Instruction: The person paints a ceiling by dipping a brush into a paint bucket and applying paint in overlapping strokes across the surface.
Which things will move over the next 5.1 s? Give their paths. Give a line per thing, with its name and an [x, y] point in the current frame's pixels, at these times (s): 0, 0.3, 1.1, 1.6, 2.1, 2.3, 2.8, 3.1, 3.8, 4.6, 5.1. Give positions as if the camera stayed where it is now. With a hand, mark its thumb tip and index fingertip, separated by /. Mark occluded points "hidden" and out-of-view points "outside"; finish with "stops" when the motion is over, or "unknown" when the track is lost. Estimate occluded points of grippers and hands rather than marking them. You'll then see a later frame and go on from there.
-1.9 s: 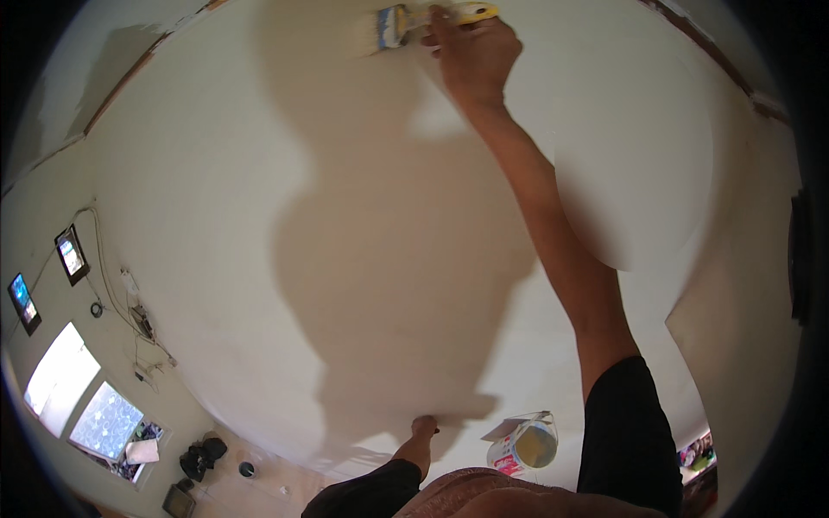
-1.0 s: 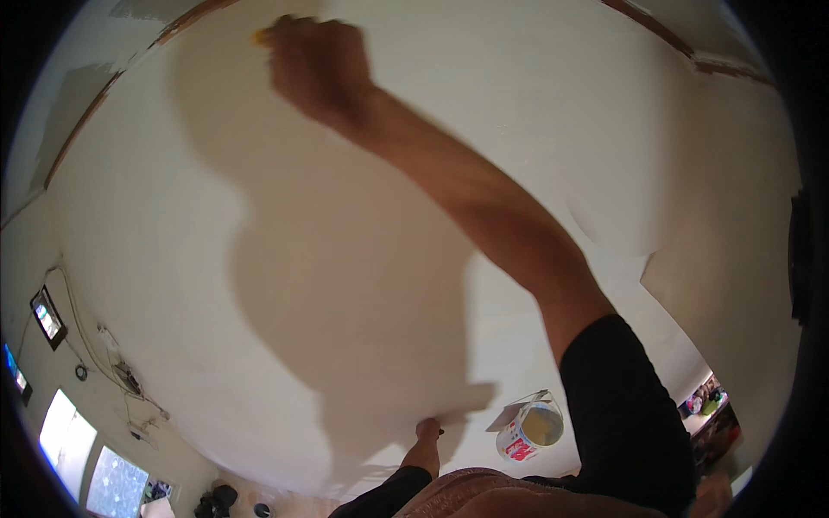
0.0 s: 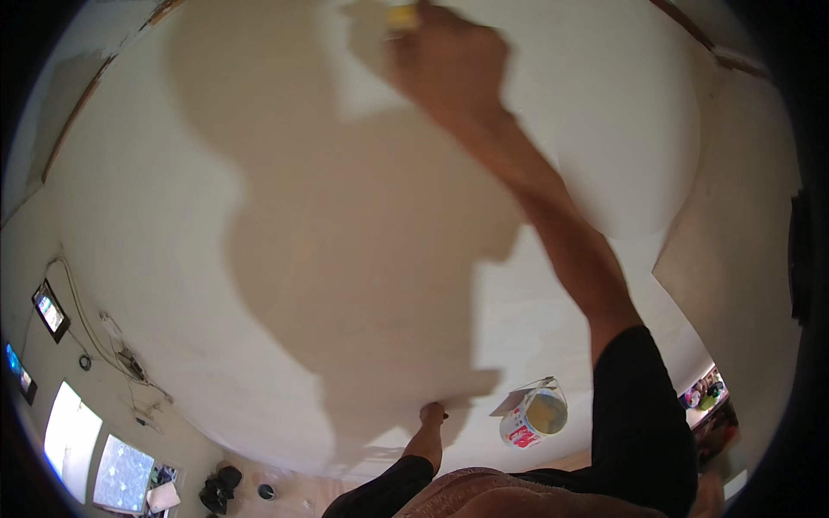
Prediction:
yellow-handled paintbrush: [403, 18] [231, 51] [466, 42] [275, 77] [627, 324] [605, 373] [545, 411] [537, 414] [549, 421] [551, 404] [546, 414]
left hand: [448, 407]/[443, 411] [448, 407]/[446, 415] [445, 409]/[441, 412] [436, 403]/[442, 406] [426, 405]/[430, 410] [420, 410]/[425, 413] [420, 412]/[426, 411] [421, 412]/[427, 412] [431, 413]/[437, 418] [424, 410]/[429, 412] [420, 414]/[426, 412]
right hand: [405, 30]/[419, 29] [264, 79]/[276, 70] [468, 58]/[478, 48] [268, 124]/[282, 112] [636, 332]/[635, 327] [611, 375]/[610, 375] [546, 410]/[550, 414] [538, 416]/[541, 417] [554, 418]/[558, 424] [552, 410]/[555, 406] [550, 413]/[549, 417]

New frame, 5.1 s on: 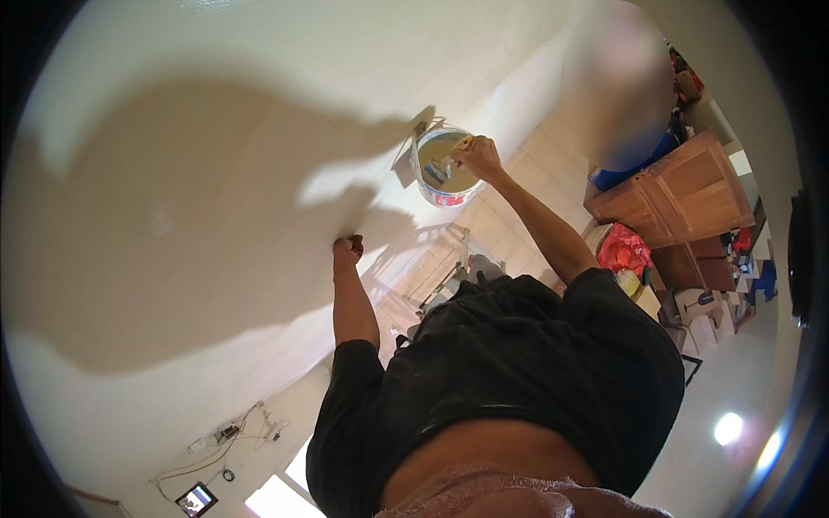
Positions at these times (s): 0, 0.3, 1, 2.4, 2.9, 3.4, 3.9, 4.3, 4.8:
yellow-handled paintbrush: [451, 157] [441, 145] [450, 155] [366, 67] hidden hidden hidden hidden hidden
left hand: [350, 238]/[352, 232] [348, 238]/[351, 232] [347, 235]/[353, 232] [358, 218]/[364, 215] [356, 211]/[365, 216] [353, 212]/[361, 214] [364, 209]/[364, 214] stops
right hand: [453, 154]/[458, 157] [447, 152]/[441, 145] [454, 155]/[455, 151] [428, 60]/[418, 51] unknown

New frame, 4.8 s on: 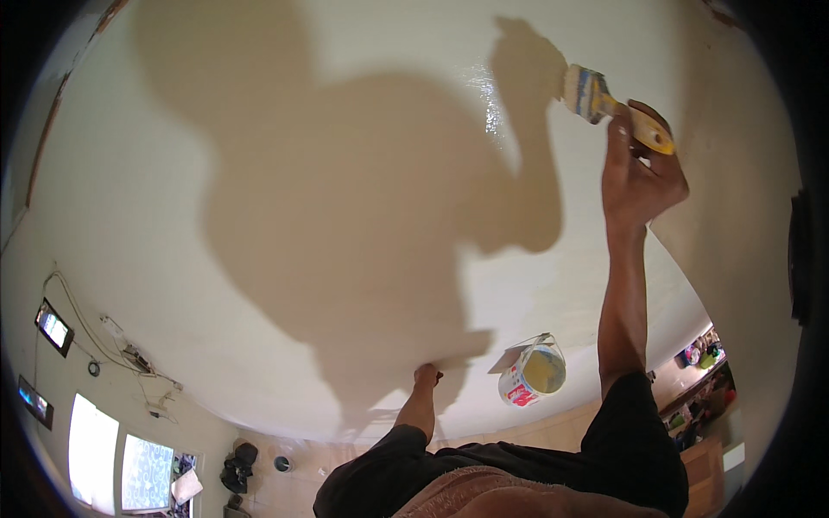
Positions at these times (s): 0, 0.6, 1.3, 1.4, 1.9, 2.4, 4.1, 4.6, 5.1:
yellow-handled paintbrush: [615, 110] [203, 141] [684, 209] [663, 238] [583, 360] [536, 370] [548, 363] stops
left hand: [441, 365]/[442, 367] [439, 365]/[440, 367] [438, 367]/[441, 371] [430, 367]/[435, 372] [412, 371]/[418, 375] [417, 374]/[420, 372] [431, 379]/[432, 382] [415, 376]/[421, 376] [421, 374]/[423, 371]
right hand: [615, 114]/[624, 108] [206, 168]/[209, 154] [701, 229]/[699, 223] [691, 263]/[687, 257] [585, 359]/[587, 361] [536, 371]/[539, 373] [553, 367]/[554, 366] [541, 372]/[542, 366] [546, 368]/[547, 364]

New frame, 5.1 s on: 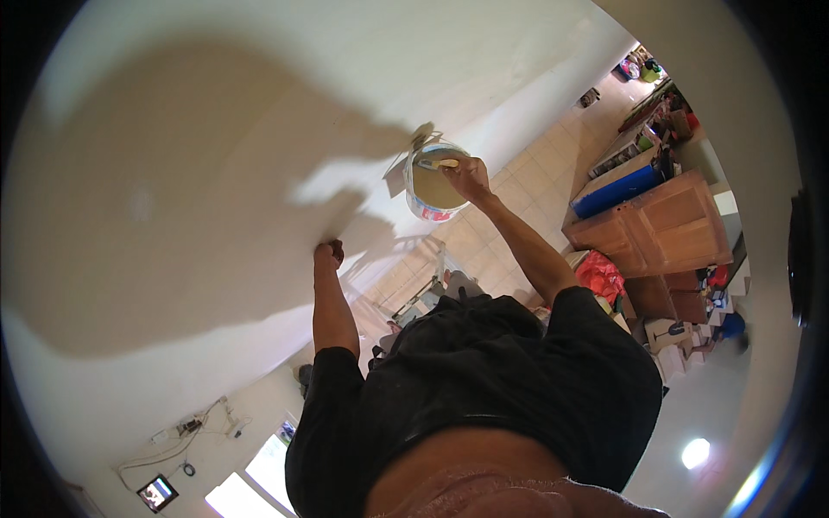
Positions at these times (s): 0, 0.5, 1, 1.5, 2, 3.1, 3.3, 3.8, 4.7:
yellow-handled paintbrush: [439, 163] [439, 175] [440, 163] [447, 174] hidden hidden hidden [55, 401] [30, 248]
left hand: [332, 241]/[330, 238] [331, 239]/[331, 237] [329, 239]/[331, 237] [331, 240]/[331, 237] [349, 230]/[350, 227] [347, 220]/[346, 227] [349, 218]/[347, 224] [358, 217]/[355, 221] [360, 218]/[355, 224]
right hand: [443, 168]/[443, 162] [442, 172]/[444, 173] [445, 168]/[444, 161] [447, 171]/[449, 175] [483, 155]/[484, 149] unknown

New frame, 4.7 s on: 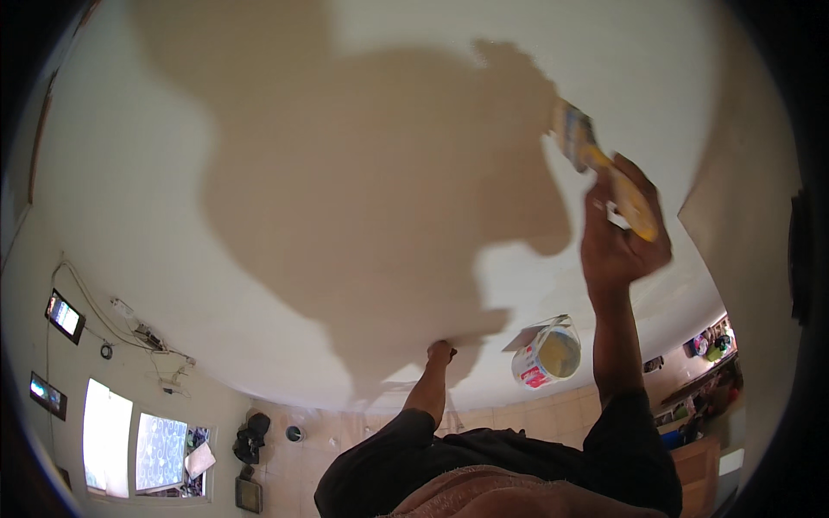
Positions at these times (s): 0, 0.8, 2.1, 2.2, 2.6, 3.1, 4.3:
yellow-handled paintbrush: [600, 161] [330, 141] [258, 171] [357, 144] [671, 214] [619, 334] [569, 352]
left hand: [455, 350]/[448, 352] [444, 337]/[447, 341] [445, 335]/[448, 341] [440, 338]/[445, 342] [445, 344]/[449, 351] [426, 350]/[432, 352] [433, 348]/[437, 352]
right hand: [595, 177]/[611, 158] [348, 168]/[357, 135] [272, 194]/[274, 164] [365, 165]/[379, 142] [689, 243]/[692, 232] [633, 340]/[632, 338] [575, 353]/[577, 351]

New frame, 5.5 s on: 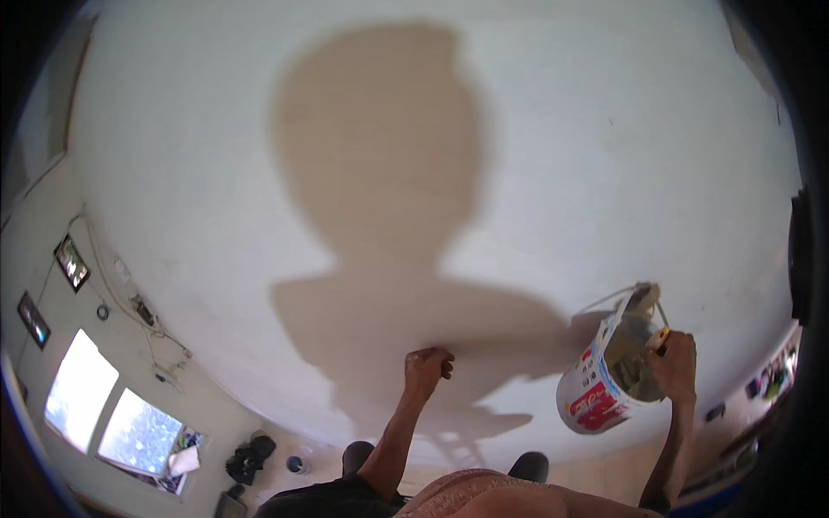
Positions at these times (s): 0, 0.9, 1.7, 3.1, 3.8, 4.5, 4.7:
yellow-handled paintbrush: [652, 351] [637, 326] [642, 341] [629, 340] [630, 328] [641, 341] [645, 338]
left hand: [441, 351]/[448, 359] [438, 345]/[445, 352] [431, 340]/[440, 347] [298, 479]/[289, 474] [319, 500]/[310, 497] [340, 509]/[337, 507] [343, 514]/[342, 512]
right hand: [646, 351]/[656, 353] [637, 336]/[648, 335] [645, 343]/[655, 339] [633, 344]/[640, 340] [639, 343]/[639, 334] [640, 338]/[636, 344] [648, 331]/[645, 336]

